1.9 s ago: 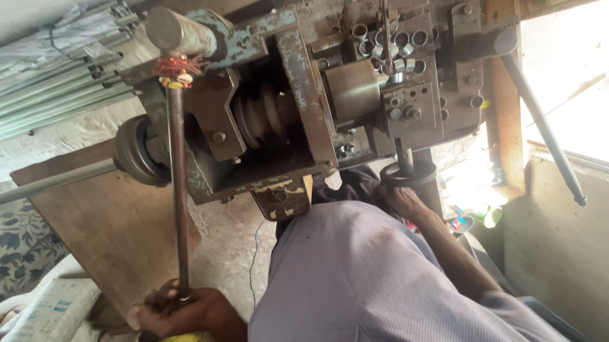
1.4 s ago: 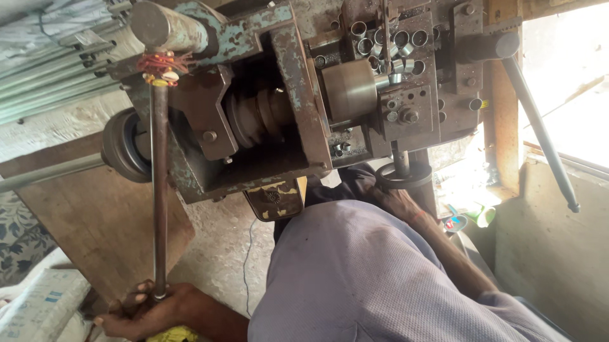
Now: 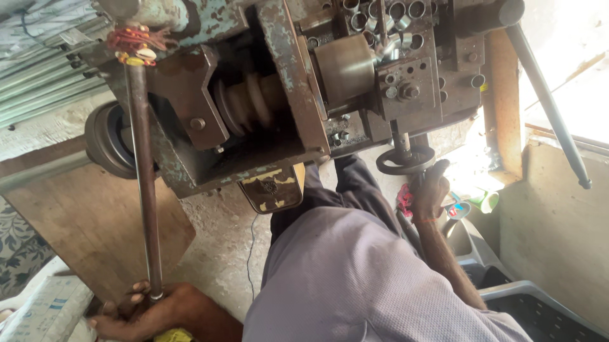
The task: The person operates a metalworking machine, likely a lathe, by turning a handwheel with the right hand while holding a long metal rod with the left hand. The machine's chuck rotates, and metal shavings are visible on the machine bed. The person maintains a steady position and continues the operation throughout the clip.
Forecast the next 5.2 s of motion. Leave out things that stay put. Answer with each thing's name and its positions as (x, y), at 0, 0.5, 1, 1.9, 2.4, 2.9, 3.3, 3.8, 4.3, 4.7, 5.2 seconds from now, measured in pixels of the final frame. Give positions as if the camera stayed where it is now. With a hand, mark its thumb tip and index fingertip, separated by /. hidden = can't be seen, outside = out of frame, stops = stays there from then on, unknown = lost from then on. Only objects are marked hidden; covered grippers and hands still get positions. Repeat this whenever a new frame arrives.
long metal lever with red thread: (146, 177) (152, 181) (156, 177) (147, 179) (151, 177) (158, 173) (152, 178) stops
left hand: (98, 325)/(111, 298) (128, 292)/(95, 311) (158, 279)/(125, 307) (91, 318)/(115, 298) (99, 320)/(116, 294) (100, 311)/(119, 292) (124, 298)/(115, 298) (89, 314)/(113, 296) (97, 312)/(118, 294) (101, 313)/(118, 291) (131, 289)/(102, 306)
right hand: (447, 160)/(420, 179) (382, 161)/(386, 165) (393, 165)/(392, 160) (416, 163)/(400, 175) (433, 157)/(412, 167) (412, 179)/(413, 177) (404, 176)/(394, 162) (375, 166)/(378, 169) (436, 158)/(409, 171) (387, 167)/(389, 177) (379, 174)/(377, 176)

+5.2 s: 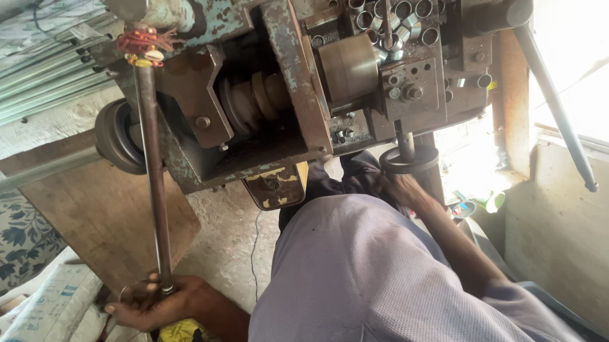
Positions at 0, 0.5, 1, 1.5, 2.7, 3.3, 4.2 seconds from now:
left hand: (139, 289)/(111, 304) (101, 310)/(127, 296) (103, 311)/(125, 294) (103, 310)/(127, 294) (104, 314)/(128, 296) (101, 310)/(125, 292) (149, 282)/(113, 306)
right hand: (385, 174)/(383, 175) (401, 173)/(401, 164) (422, 161)/(406, 178) (439, 162)/(416, 173) (415, 180)/(410, 175) (437, 161)/(410, 173) (411, 184)/(409, 184)

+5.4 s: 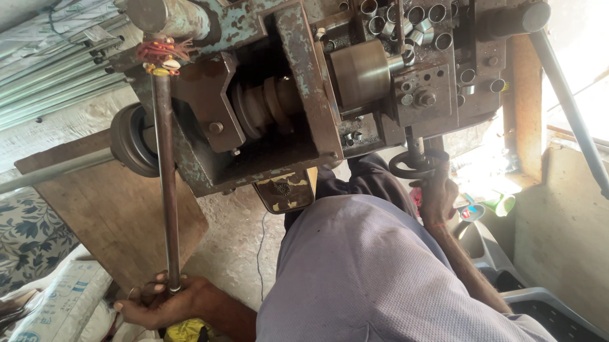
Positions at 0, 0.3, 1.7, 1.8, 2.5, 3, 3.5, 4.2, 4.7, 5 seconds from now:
left hand: (115, 306)/(143, 290) (118, 306)/(143, 292) (143, 290)/(142, 290) (127, 305)/(156, 286) (112, 308)/(139, 294) (113, 306)/(143, 291) (142, 282)/(110, 301) (128, 308)/(153, 290) (116, 310)/(137, 288) (113, 307)/(137, 291)
right hand: (447, 162)/(421, 174) (459, 160)/(427, 172) (387, 170)/(388, 171) (389, 168)/(390, 166) (415, 172)/(409, 180) (459, 162)/(428, 173) (417, 167)/(420, 167) (389, 172)/(392, 172) (394, 175)/(391, 171) (441, 162)/(416, 179)

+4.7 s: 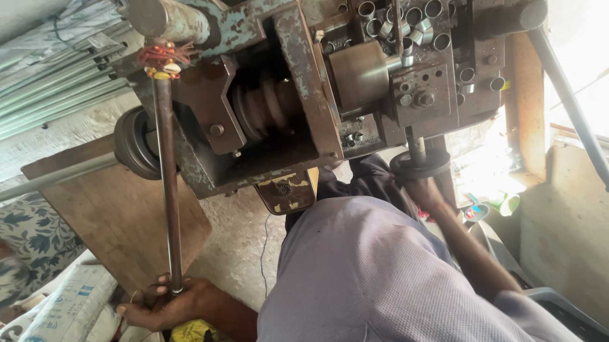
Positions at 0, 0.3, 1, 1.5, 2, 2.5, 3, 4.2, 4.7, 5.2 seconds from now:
left hand: (120, 314)/(141, 292) (117, 311)/(141, 295) (152, 283)/(122, 306) (129, 307)/(149, 294) (114, 310)/(137, 295) (120, 311)/(135, 292) (151, 284)/(121, 308) (116, 312)/(145, 296) (114, 309)/(139, 295) (117, 308)/(139, 293)
right hand: (394, 175)/(392, 171) (441, 161)/(417, 179) (407, 172)/(400, 176) (396, 179)/(394, 185) (391, 182)/(397, 178) (423, 168)/(412, 174) (457, 159)/(427, 173) (384, 180)/(383, 173) (413, 170)/(407, 179) (445, 162)/(425, 173)

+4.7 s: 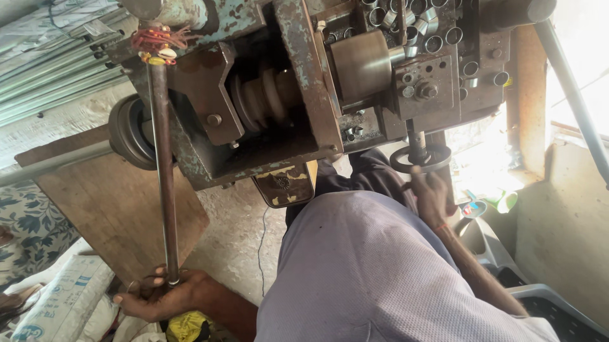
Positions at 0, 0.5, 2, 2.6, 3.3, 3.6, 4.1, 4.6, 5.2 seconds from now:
left hand: (114, 300)/(139, 286) (117, 299)/(140, 285) (116, 300)/(142, 286) (118, 299)/(143, 283) (119, 298)/(142, 284) (128, 302)/(155, 288) (116, 301)/(140, 286) (126, 301)/(137, 282) (121, 296)/(144, 283)
right hand: (418, 167)/(411, 177) (450, 160)/(429, 171) (399, 171)/(396, 168) (465, 157)/(430, 168) (424, 183)/(418, 188) (425, 178)/(423, 167) (422, 158)/(418, 155) (448, 157)/(436, 168) (400, 160)/(401, 164)

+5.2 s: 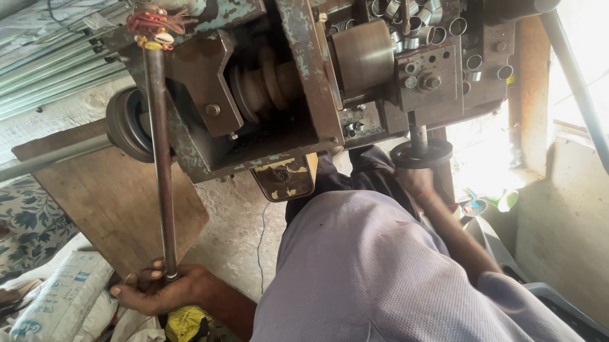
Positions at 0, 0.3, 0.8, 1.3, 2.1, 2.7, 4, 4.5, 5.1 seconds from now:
left hand: (116, 292)/(140, 279) (115, 295)/(137, 279) (111, 295)/(136, 281) (113, 294)/(138, 279) (119, 293)/(141, 279) (120, 295)/(139, 281) (116, 294)/(139, 279) (113, 291)/(135, 279) (149, 275)/(127, 278)
right hand: (399, 156)/(399, 159) (413, 178)/(409, 177) (383, 168)/(389, 169) (414, 163)/(407, 175) (408, 159)/(405, 174) (406, 162)/(401, 149) (462, 152)/(427, 161) (395, 156)/(398, 160) (421, 162)/(415, 141)

